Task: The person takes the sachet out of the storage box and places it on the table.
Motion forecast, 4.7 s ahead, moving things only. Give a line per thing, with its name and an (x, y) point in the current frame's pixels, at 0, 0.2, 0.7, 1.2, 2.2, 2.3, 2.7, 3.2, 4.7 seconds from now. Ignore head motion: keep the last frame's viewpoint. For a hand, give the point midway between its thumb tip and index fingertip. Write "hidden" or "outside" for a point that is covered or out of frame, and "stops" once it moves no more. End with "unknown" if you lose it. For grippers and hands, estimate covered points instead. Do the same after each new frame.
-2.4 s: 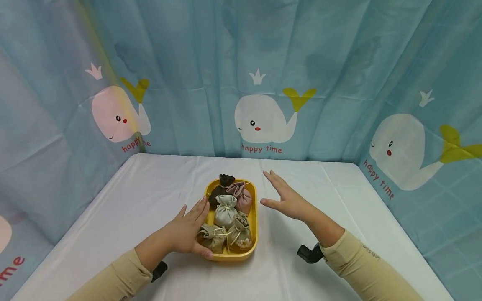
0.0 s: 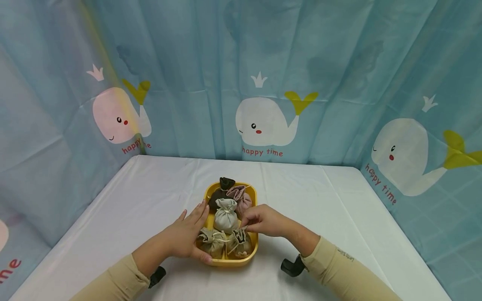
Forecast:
beige drawstring sachet with flower: (240, 243) (241, 242) (245, 234) (255, 222) (280, 196) (283, 194) (287, 189) (286, 191) (286, 193)
right hand: (237, 232) (237, 229) (246, 217) (255, 205) (283, 182) (285, 181) (289, 177) (289, 181) (278, 174)

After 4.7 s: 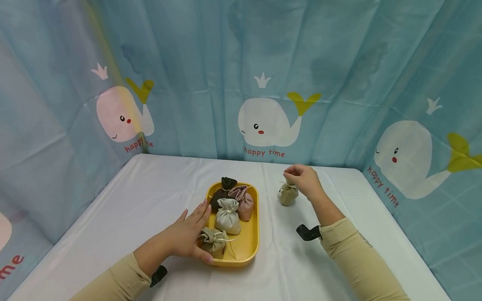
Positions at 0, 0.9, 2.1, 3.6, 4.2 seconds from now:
white drawstring sachet: (227, 218) (227, 218) (227, 219) (250, 194) (272, 188)
right hand: (280, 174) (237, 190) (228, 208) (253, 179) (277, 176)

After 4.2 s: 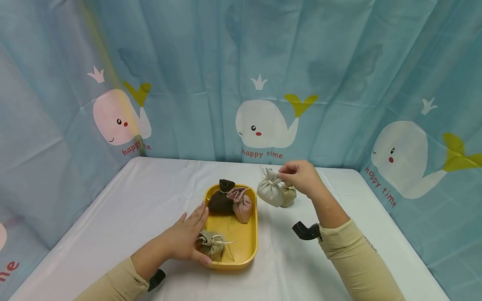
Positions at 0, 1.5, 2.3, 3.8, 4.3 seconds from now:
white drawstring sachet: (270, 190) (277, 204) stops
right hand: (274, 177) (283, 190) (267, 182) (238, 192) (244, 184)

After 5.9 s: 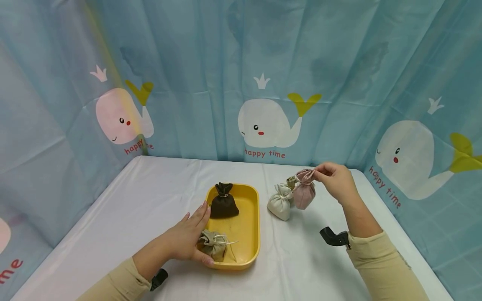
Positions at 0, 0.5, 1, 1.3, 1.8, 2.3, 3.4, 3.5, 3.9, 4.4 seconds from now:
pink drawstring sachet: (304, 191) (311, 202) (306, 207) stops
right hand: (310, 174) (315, 186) (309, 192) (307, 193) (310, 188) (302, 180) (243, 178) (239, 179) (228, 183) (224, 186)

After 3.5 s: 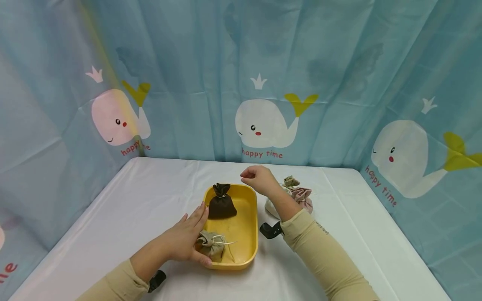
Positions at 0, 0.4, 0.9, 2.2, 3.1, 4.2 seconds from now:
dark brown drawstring sachet: (221, 204) (221, 204) (222, 203) (231, 194) (262, 192) (289, 218)
right hand: (236, 180) (226, 184) (222, 187) (233, 180) (269, 178) (297, 203)

